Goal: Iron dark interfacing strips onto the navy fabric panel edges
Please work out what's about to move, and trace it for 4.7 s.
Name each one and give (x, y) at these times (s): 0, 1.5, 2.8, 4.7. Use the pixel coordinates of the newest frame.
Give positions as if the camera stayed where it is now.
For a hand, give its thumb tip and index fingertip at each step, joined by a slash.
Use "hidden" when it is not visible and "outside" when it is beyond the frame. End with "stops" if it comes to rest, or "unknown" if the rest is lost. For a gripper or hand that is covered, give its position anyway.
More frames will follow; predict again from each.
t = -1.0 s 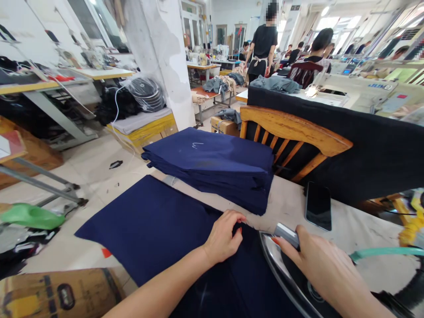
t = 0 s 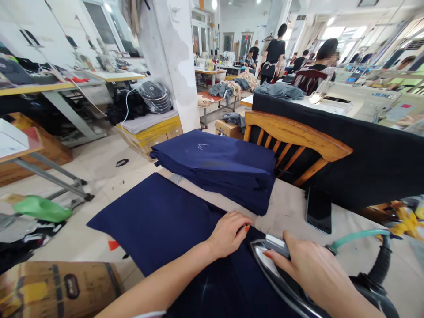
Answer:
steam iron with green hose: (290, 277) outside outside outside
navy fabric panel: (182, 243) (182, 243) (186, 240) (196, 246)
left hand: (248, 228)/(255, 225) (261, 231)/(268, 220) (317, 298)/(317, 285) (272, 292)/(264, 284)
right hand: (270, 246)/(285, 252) outside (340, 283)/(338, 292) (329, 274)/(347, 285)

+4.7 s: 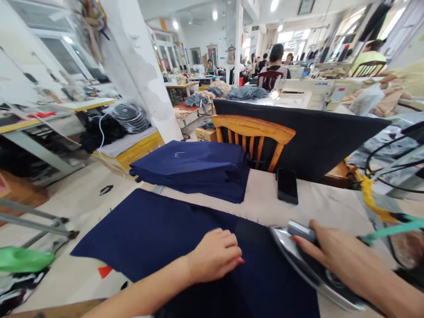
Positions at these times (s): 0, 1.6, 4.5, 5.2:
steam iron with green hose: (318, 263) outside hidden (271, 243)
navy fabric panel: (192, 252) (188, 244) (176, 252) (176, 252)
left hand: (242, 261)/(238, 258) (297, 244)/(297, 242) (232, 224)/(238, 218) (231, 226)/(237, 218)
right hand: (282, 233)/(298, 239) (394, 257)/(418, 277) unknown

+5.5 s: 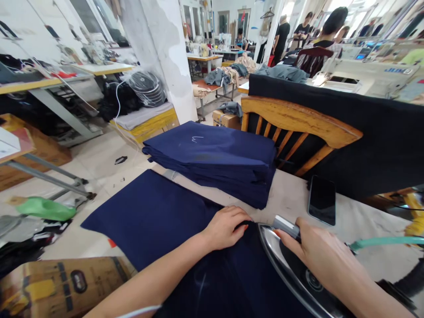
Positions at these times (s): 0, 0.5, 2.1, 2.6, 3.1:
steam iron with green hose: (298, 267) (299, 267) hidden outside outside
navy fabric panel: (180, 240) (180, 240) (180, 240) (180, 240) (194, 240)
left hand: (246, 226)/(253, 222) (240, 220)/(249, 217) (264, 222)/(275, 215) (296, 258)/(312, 260) (317, 285)/(315, 281)

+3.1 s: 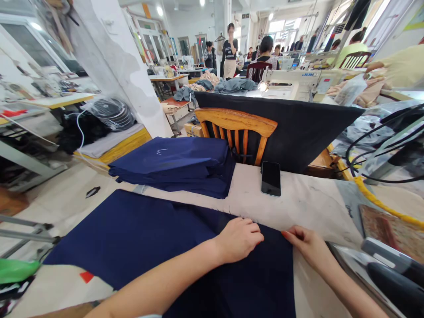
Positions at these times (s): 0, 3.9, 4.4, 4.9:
steam iron with green hose: (384, 281) hidden hidden (273, 251)
navy fabric panel: (176, 249) (167, 250) (174, 250) (166, 253)
left hand: (260, 243)/(260, 241) (275, 266)/(280, 267) (267, 283)/(272, 275) (214, 221)/(219, 215)

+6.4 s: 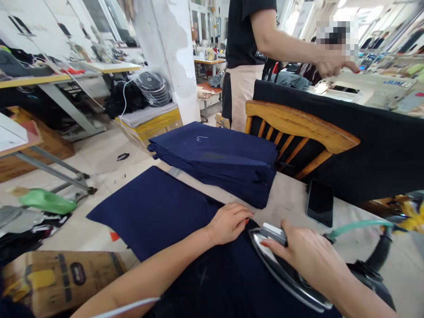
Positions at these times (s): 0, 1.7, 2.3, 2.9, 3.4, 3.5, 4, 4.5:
steam iron with green hose: (288, 265) hidden (298, 278) (293, 277) outside outside outside outside
navy fabric panel: (185, 240) (185, 240) (185, 240) (185, 240) (185, 240) (185, 240) (194, 238) (197, 236)
left hand: (247, 220)/(255, 217) (252, 221)/(259, 215) (248, 225)/(251, 225) (250, 224)/(250, 225) (246, 224)/(250, 224) (246, 223)/(251, 224) (278, 246)/(286, 249) (318, 287)/(319, 287)

